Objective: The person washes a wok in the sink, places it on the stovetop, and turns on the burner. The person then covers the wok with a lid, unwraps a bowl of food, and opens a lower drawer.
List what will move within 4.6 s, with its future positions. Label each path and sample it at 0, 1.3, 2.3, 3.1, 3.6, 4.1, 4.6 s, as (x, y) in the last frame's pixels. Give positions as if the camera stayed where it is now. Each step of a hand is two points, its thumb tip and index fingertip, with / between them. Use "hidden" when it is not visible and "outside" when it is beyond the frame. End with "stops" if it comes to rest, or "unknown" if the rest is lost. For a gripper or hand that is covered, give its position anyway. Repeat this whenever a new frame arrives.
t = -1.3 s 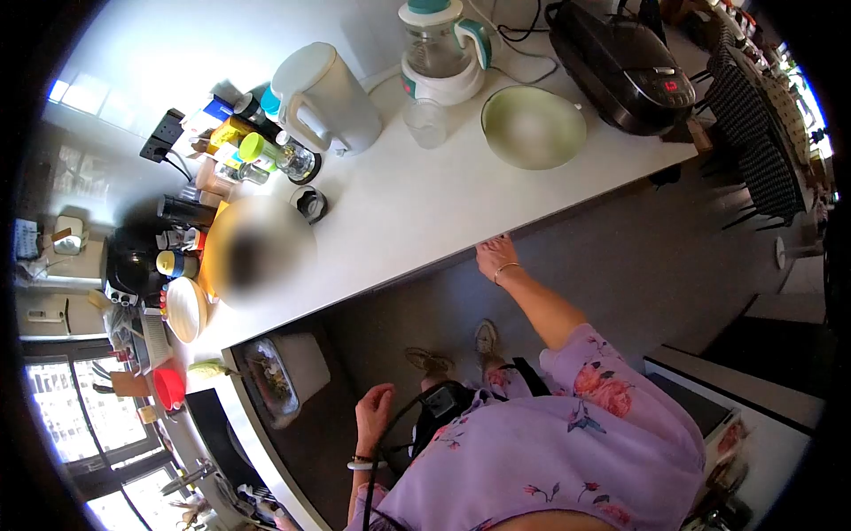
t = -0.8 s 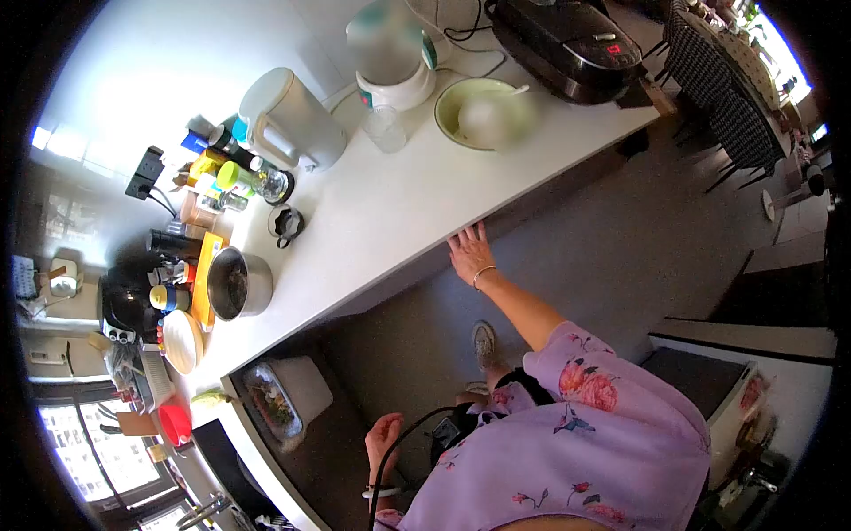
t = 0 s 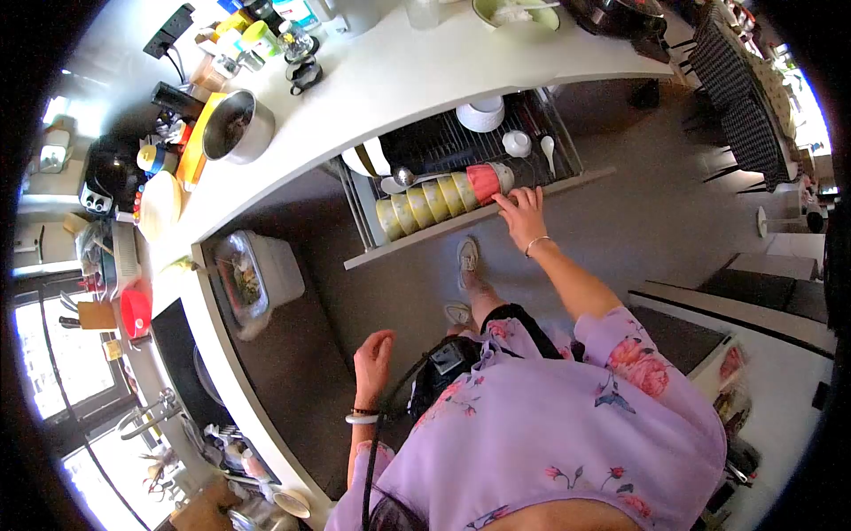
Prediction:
left hand: (389, 340)/(390, 335) (415, 315)/(416, 314) (440, 343)/(440, 343) (445, 332)/(446, 332) (443, 315)/(442, 316) (416, 222)/(428, 235) (408, 221)/(417, 228)
right hand: (503, 211)/(497, 196) (497, 188)/(501, 189) (494, 108)/(491, 116) (501, 105)/(496, 112) (495, 105)/(497, 111) (503, 114)/(500, 120) (567, 150)/(563, 150)

